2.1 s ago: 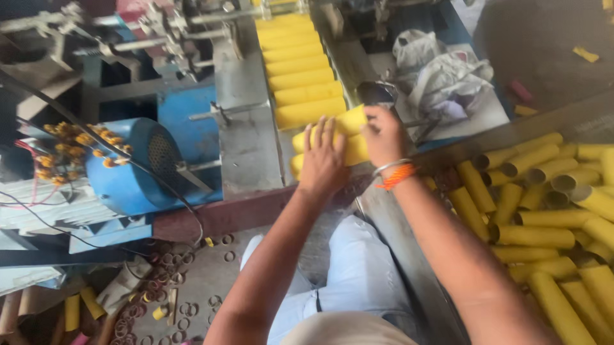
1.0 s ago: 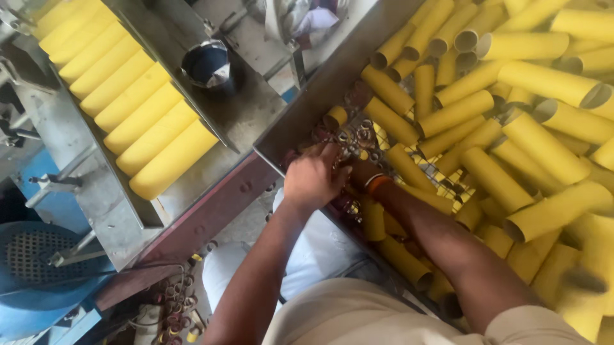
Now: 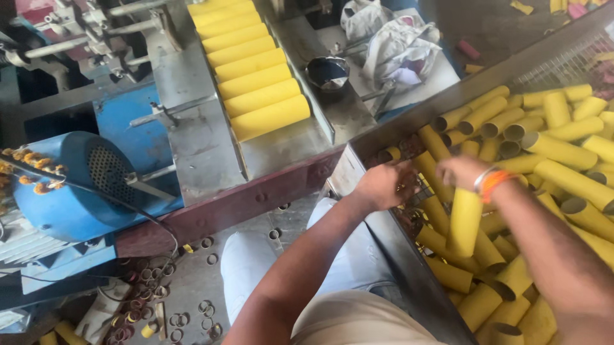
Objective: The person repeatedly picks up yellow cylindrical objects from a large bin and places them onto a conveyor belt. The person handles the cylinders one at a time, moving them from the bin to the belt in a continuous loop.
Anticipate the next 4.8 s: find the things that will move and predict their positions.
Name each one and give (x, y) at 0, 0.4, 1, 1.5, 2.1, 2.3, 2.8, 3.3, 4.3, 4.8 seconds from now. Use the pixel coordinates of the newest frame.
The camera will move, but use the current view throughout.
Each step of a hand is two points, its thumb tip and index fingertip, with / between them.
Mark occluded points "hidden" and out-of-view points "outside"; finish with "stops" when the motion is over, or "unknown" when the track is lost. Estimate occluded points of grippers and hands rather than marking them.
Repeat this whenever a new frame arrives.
yellow cardboard tube: (465, 218) (325, 139) (274, 124) (269, 91) stops
yellow cardboard tube: hidden hidden hidden hidden hidden hidden (353, 100) (276, 118) (257, 76) (257, 76)
yellow cardboard tube: hidden hidden hidden hidden hidden (445, 237) (370, 134) (326, 135) (265, 100) (265, 100)
left hand: (419, 189)/(416, 169) (354, 146)/(344, 105) (319, 140)/(322, 115) (403, 177)/(400, 163) (406, 184)/(401, 172) (410, 182)/(403, 169) (348, 130)/(332, 85) (286, 118)/(277, 99) (415, 189)/(421, 167) (411, 195)/(409, 180)
right hand: (449, 176)/(438, 174) (364, 97)/(361, 99) (433, 195)/(434, 189) (439, 200)/(438, 191) (406, 210)/(400, 193) (421, 198)/(421, 176) (399, 103)/(405, 75) (350, 108)/(354, 95) (409, 240)/(407, 220) (383, 262)/(376, 251)

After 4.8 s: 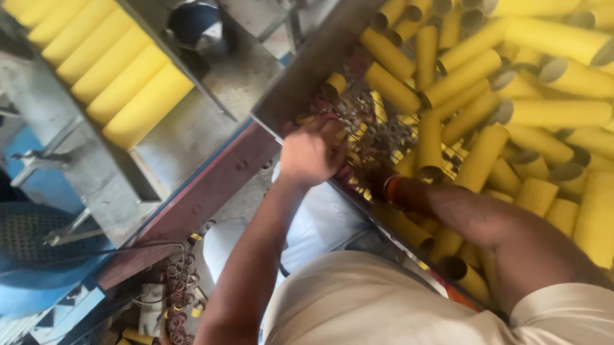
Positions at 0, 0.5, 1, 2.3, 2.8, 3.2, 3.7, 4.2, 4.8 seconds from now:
yellow cardboard tube: hidden hidden (247, 10) (131, 82) (131, 82) (131, 82) hidden hidden hidden
yellow cardboard tube: hidden hidden (284, 65) (141, 103) stops
yellow cardboard tube: hidden hidden hidden (332, 104) (333, 104) (329, 115) (154, 107) (156, 121) (119, 89)
yellow cardboard tube: hidden hidden hidden (369, 119) (354, 125) (324, 155) (154, 161) (177, 143) (137, 111)
left hand: (346, 144)/(339, 126) (353, 143)/(349, 116) (289, 142)/(218, 70) (338, 126)/(327, 100) (334, 124)/(321, 113) (342, 135)/(324, 106) (227, 127)/(180, 109) (202, 160)/(161, 126) (334, 137)/(325, 120)
right hand: (372, 196)/(363, 186) (392, 173)/(385, 168) outside (402, 121)/(415, 102) (353, 100)/(352, 81) (381, 94)/(380, 91) (218, 65)/(207, 47) (304, 68)/(307, 34) (376, 167)/(364, 151)

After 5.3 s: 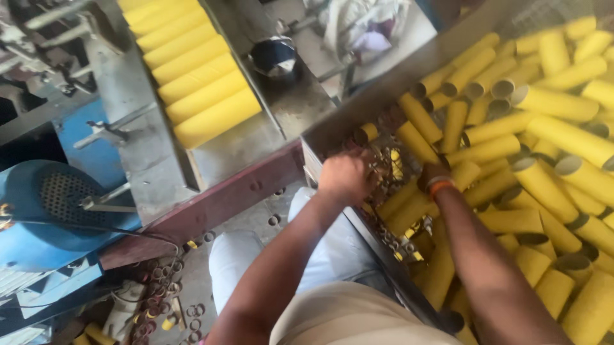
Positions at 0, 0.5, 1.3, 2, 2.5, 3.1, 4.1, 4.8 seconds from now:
yellow cardboard tube: (401, 198) (434, 86) (212, 117) (205, 100) (188, 94) (214, 105) (174, 77) (174, 77)
yellow cardboard tube: (413, 211) (431, 133) (219, 138) (221, 120) (221, 120) (221, 120) (190, 107) (170, 99)
yellow cardboard tube: hidden hidden hidden (424, 189) (424, 189) (417, 185) (413, 190) (347, 93)
left hand: (379, 175)/(367, 157) (366, 179)/(352, 139) (228, 144)/(210, 121) (270, 94)/(271, 84) (210, 98)/(217, 85) (225, 120)/(213, 99) (168, 133)/(160, 129) (235, 136)/(195, 104)
right hand: (421, 178)/(425, 171) (498, 89)/(496, 77) (306, 95)/(306, 88) (448, 187)/(458, 179) (437, 192)/(445, 173) (428, 184)/(439, 171) (419, 177)/(436, 165) (405, 92)/(407, 91)

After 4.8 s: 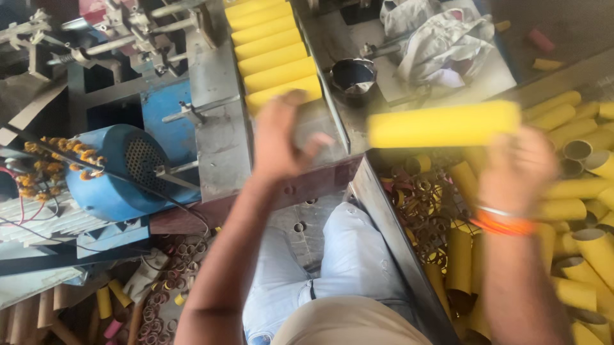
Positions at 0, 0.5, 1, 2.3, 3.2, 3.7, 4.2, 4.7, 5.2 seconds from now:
yellow cardboard tube: (283, 95) (274, 69) (274, 69) (274, 69) (274, 69) hidden hidden hidden hidden
yellow cardboard tube: (444, 126) (289, 123) (281, 76) (281, 76) (281, 76) (281, 76) hidden hidden hidden
yellow cardboard tube: hidden hidden hidden (463, 188) (288, 97) (279, 67) stops
yellow cardboard tube: hidden hidden hidden (476, 215) (295, 118) (284, 87) stops
yellow cardboard tube: hidden hidden hidden hidden hidden hidden hidden (519, 117) (290, 108)
yellow cardboard tube: hidden hidden hidden hidden hidden hidden hidden (506, 169) (300, 129)
left hand: (325, 139)/(300, 103) (291, 129)/(292, 103) (401, 178)/(407, 161) (441, 196)/(427, 169) (289, 136)/(276, 101) (433, 200)/(434, 174) (433, 200)/(429, 178) (442, 203)/(426, 135) (299, 147)/(285, 108)
right hand: (500, 137)/(502, 136) (437, 162)/(440, 152) (458, 199)/(470, 180) (484, 171)/(478, 166) (393, 121)/(396, 109) (492, 234)/(495, 223) (439, 237)/(434, 227) (591, 136)/(600, 122) (357, 85)/(362, 88)

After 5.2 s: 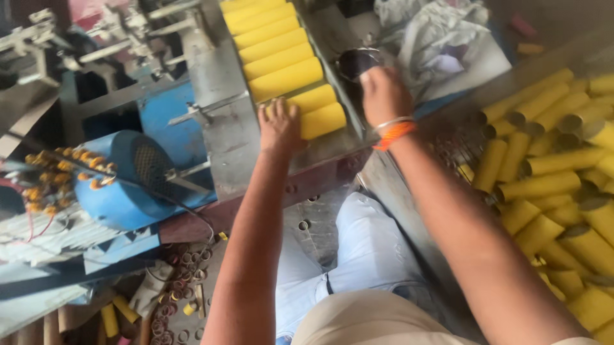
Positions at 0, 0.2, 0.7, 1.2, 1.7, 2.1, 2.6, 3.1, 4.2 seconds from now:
yellow cardboard tube: (299, 103) (300, 98) (284, 72) (284, 72) (284, 72) (284, 72) hidden hidden hidden
yellow cardboard tube: (309, 125) (309, 118) (291, 92) (291, 92) (291, 92) (291, 92) hidden hidden hidden
yellow cardboard tube: hidden hidden hidden (489, 227) (432, 108) (302, 112) (277, 82) stops
yellow cardboard tube: hidden hidden hidden (504, 247) (442, 149) (316, 134) (285, 104) stops
yellow cardboard tube: hidden hidden (471, 244) (471, 244) (471, 244) (471, 244) (471, 244) (450, 281) (409, 91)
yellow cardboard tube: hidden hidden (450, 276) (450, 276) (450, 276) (450, 276) (450, 276) (425, 277) (418, 138)
left hand: (307, 143)/(292, 105) (315, 133)/(305, 95) (431, 228)/(441, 213) (426, 217)/(433, 201) (428, 189)/(422, 131) (310, 154)/(298, 112) (402, 167)/(405, 134) (435, 191)/(438, 173) (413, 179)/(403, 97)
right hand: (366, 78)/(370, 82) (470, 123)/(474, 125) (491, 224)/(501, 204) (506, 222)/(497, 212) (487, 123)/(490, 114) (341, 105)/(344, 95) (476, 233)/(477, 226) (423, 246)/(416, 227) (483, 93)/(493, 71)

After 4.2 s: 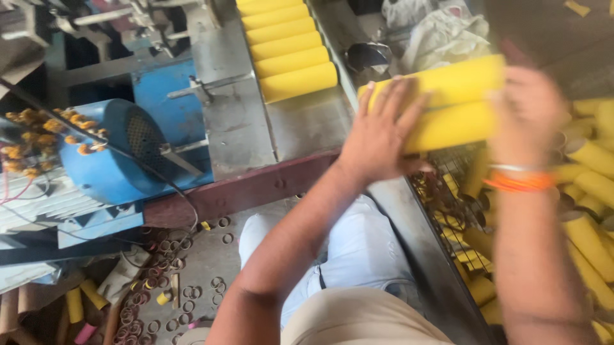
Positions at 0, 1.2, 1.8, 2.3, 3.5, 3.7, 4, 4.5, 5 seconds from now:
yellow cardboard tube: (434, 85) (296, 77) (296, 77) (296, 77) hidden hidden hidden hidden hidden
yellow cardboard tube: (441, 127) (301, 93) (301, 93) (301, 93) (301, 93) hidden hidden hidden hidden
yellow cardboard tube: hidden hidden hidden (483, 156) (315, 76) stops
yellow cardboard tube: hidden hidden (482, 270) (520, 217) (312, 122) (318, 109) (319, 90) stops
yellow cardboard tube: hidden hidden hidden hidden hidden hidden (441, 220) (487, 158) (353, 120)
left hand: (425, 170)/(426, 91) (433, 188)/(439, 166) (440, 200)/(414, 192) (469, 187)/(466, 134) (312, 131)/(322, 105) (321, 126)/(328, 95) (438, 182)/(450, 157) (473, 178)/(457, 132) (348, 141)/(351, 98)
right hand: (493, 96)/(504, 76) (475, 239)/(482, 226) (460, 203)/(456, 189) (509, 184)/(512, 153) (418, 115)/(429, 99) (474, 177)/(478, 169) (427, 234)/(436, 212) (451, 182)/(458, 157) (468, 254)/(490, 237)

